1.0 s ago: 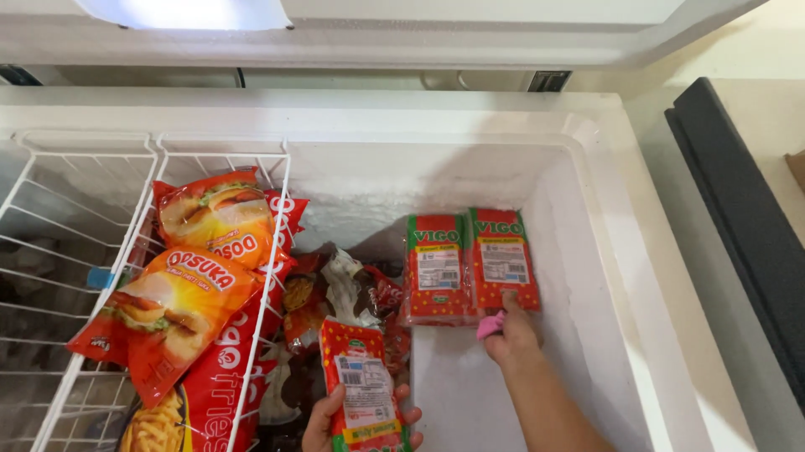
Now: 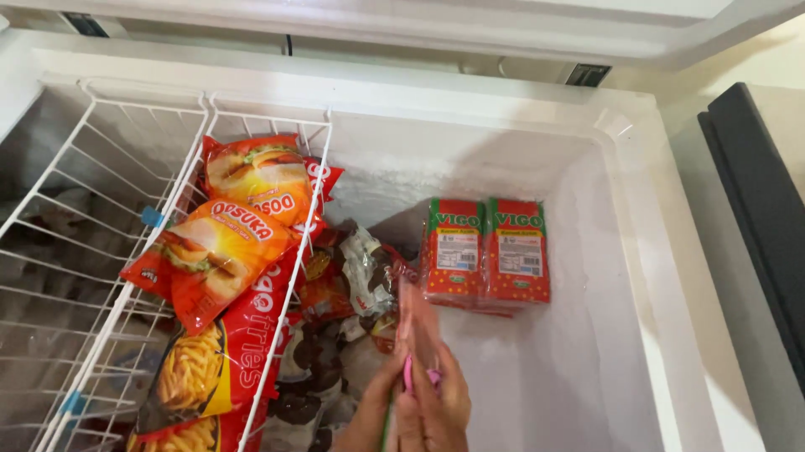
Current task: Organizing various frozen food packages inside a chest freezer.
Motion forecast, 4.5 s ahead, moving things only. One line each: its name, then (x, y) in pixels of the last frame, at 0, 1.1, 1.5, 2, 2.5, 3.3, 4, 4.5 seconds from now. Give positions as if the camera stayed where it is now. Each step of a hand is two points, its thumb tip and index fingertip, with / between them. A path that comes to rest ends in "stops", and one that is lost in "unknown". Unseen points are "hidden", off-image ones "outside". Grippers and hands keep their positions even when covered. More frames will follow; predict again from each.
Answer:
red and green Vigo sausage pack: (413, 364) (436, 389) (407, 387) (421, 380) (410, 410) (435, 297) (459, 253) (460, 252)
left hand: (398, 368)/(418, 345) (399, 352)/(412, 341) (396, 357)/(425, 353) (407, 348)/(437, 363) (395, 346)/(449, 381) (427, 323)/(412, 293) (445, 269)/(430, 238) (448, 266)/(428, 236)
right hand: (417, 398)/(418, 361) (479, 346)/(461, 350) (414, 378)/(426, 326) (452, 324)/(462, 296) (459, 305)/(453, 313) (524, 300)/(517, 281) (542, 277)/(524, 246) (543, 263)/(529, 234)

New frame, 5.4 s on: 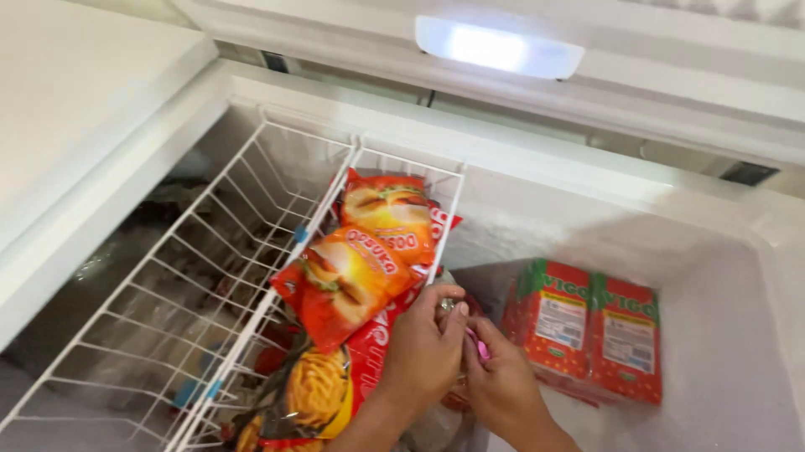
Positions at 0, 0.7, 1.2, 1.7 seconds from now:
red and green Vigo sausage pack: hidden (317, 205) (234, 221) (350, 325)
left hand: (458, 301)/(456, 304) (273, 275)/(268, 264) (280, 279)/(274, 285) (306, 307)/(373, 304)
right hand: (459, 341)/(451, 329) (301, 244)/(312, 236) (246, 225)/(257, 212) (389, 428)/(377, 390)

